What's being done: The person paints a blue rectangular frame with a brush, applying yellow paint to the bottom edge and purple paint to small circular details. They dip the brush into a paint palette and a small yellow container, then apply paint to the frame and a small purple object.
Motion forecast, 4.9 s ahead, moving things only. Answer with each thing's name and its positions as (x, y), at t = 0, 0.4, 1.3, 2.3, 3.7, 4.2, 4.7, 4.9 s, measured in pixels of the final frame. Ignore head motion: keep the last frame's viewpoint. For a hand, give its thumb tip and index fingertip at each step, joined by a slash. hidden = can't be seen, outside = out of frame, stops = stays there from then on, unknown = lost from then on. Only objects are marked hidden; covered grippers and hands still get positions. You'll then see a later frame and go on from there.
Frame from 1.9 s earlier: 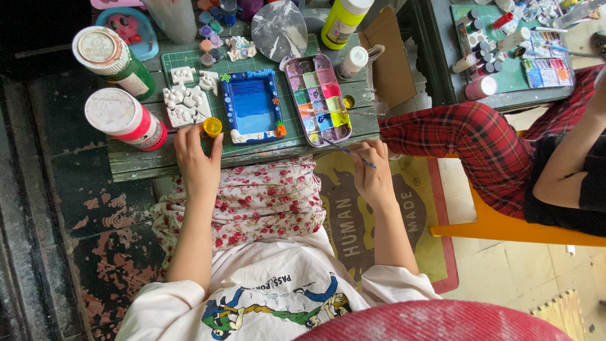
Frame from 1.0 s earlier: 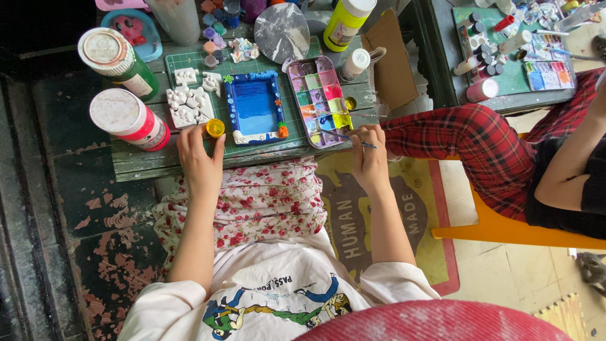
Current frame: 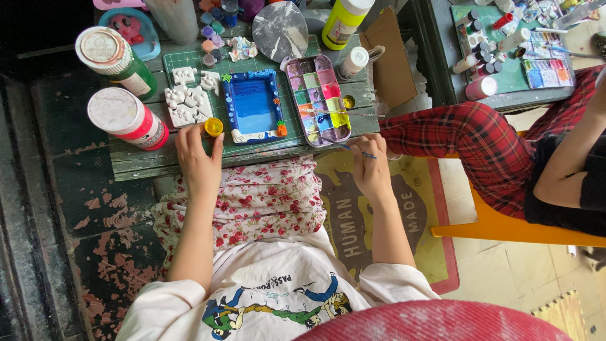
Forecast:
thin blue paintbrush: (348, 148) (345, 146) (353, 147) (345, 150) (355, 150) (361, 151) (353, 151) (352, 152)
left hand: (222, 135)/(204, 124) (222, 134)/(202, 123) (223, 132)/(201, 123) (223, 130)/(202, 121) (234, 153)/(219, 141) (239, 154)/(232, 143) stops
right hand: (354, 146)/(355, 147) (352, 146)/(352, 145) (361, 147)/(361, 148) (352, 151)/(352, 150) (376, 149)/(372, 153) (378, 151)/(372, 153) (362, 150)/(360, 153) (360, 150)/(359, 153)

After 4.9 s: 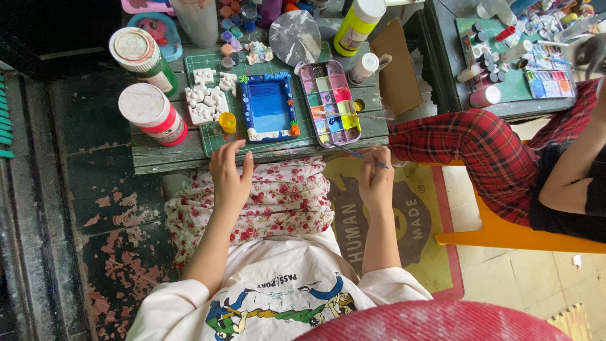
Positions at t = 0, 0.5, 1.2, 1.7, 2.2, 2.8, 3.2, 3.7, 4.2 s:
thin blue paintbrush: (360, 155) (356, 143) (323, 133) (329, 124) (322, 115) (314, 107) (310, 105) (309, 96) (307, 96)
left hand: (250, 154)/(242, 142) (256, 148)/(243, 132) (267, 144)/(248, 124) (267, 147)/(246, 126) (263, 152)/(249, 133) (255, 159)/(253, 148) (257, 159)/(261, 152) (268, 156)/(281, 156) (258, 149)/(285, 152)
right hand: (367, 154)/(367, 156) (379, 152)/(370, 154) (319, 142)/(310, 137) (296, 146)/(311, 150) (297, 141)/(299, 126) (297, 135)/(296, 124) (297, 138)/(294, 125) (295, 137)/(292, 122) (294, 144)/(292, 129)

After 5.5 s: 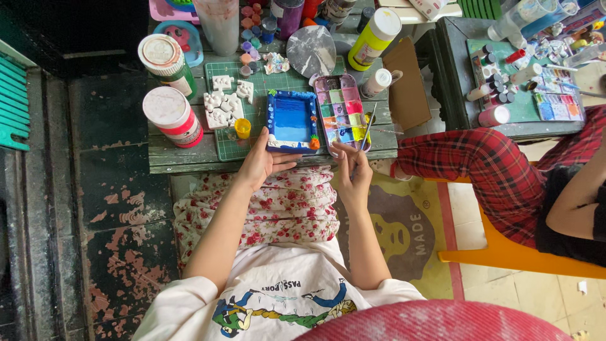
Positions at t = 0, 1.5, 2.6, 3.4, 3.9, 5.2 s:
blue SpongeBob picture frame: (292, 120) (261, 106) stops
thin blue paintbrush: (365, 137) (354, 216) stops
left hand: (267, 121)/(295, 128) (243, 160)/(230, 123) (246, 165)/(237, 127) stops
right hand: (343, 152)/(342, 157) (361, 227)/(364, 217) (352, 215)/(357, 214) stops

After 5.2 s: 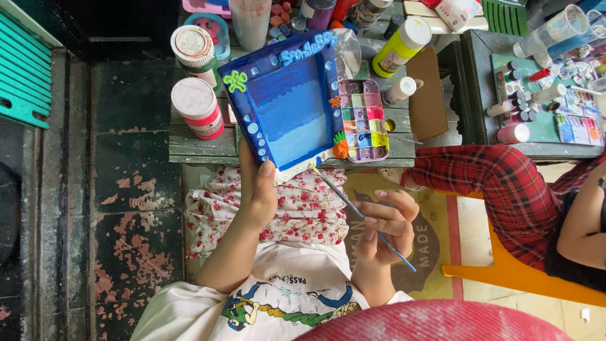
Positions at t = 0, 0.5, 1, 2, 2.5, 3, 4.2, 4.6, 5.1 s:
blue SpongeBob picture frame: (285, 105) (284, 105) (284, 105) (283, 105) (283, 104) (283, 105) (320, 42) (305, 65) (304, 70)
thin blue paintbrush: (365, 219) (362, 218) (361, 220) (359, 217) (359, 219) (362, 220) (400, 153) (366, 156) (358, 160)
right hand: (367, 220)/(372, 220) (365, 219)/(371, 219) (365, 218)/(370, 221) (363, 219)/(370, 219) (362, 215)/(368, 220) (364, 218)/(371, 223) (402, 157)/(406, 155) (366, 157)/(371, 158) (356, 158)/(361, 161)

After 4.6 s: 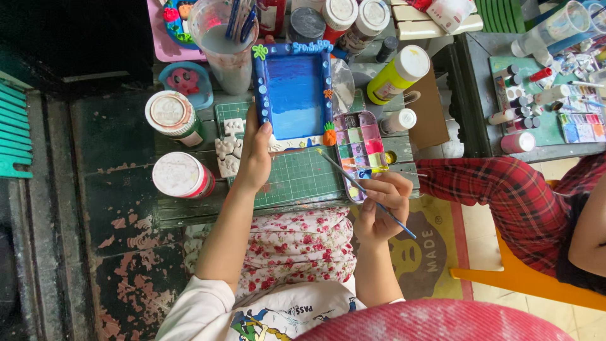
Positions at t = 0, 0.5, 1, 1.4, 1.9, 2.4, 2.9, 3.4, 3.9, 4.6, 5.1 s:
blue SpongeBob picture frame: (294, 96) (293, 103) (298, 110) (297, 111) (298, 111) (296, 113) (290, 125) (290, 131) (289, 132) (287, 135) (287, 137)
thin blue paintbrush: (367, 194) (360, 201) (359, 212) (360, 215) (362, 215) (405, 221) (407, 205) (381, 207) (406, 227) (380, 239) (373, 239)
left hand: (265, 123)/(266, 96) (263, 134)/(267, 109) (264, 141)/(271, 117) (266, 144)/(271, 118) (266, 144)/(270, 118) (264, 145)/(268, 119) (265, 159)/(267, 133) (263, 163)/(264, 136) (263, 166)/(261, 137) (262, 175)/(255, 143) (263, 178)/(256, 145)
right hand: (368, 195)/(372, 194) (358, 199)/(363, 202) (359, 208)/(366, 212) (358, 213)/(365, 216) (359, 214)/(367, 215) (417, 231)/(421, 224) (409, 206)/(412, 207) (379, 210)/(381, 206) (407, 229)/(415, 227) (390, 248)/(397, 244) (375, 241)/(384, 242)

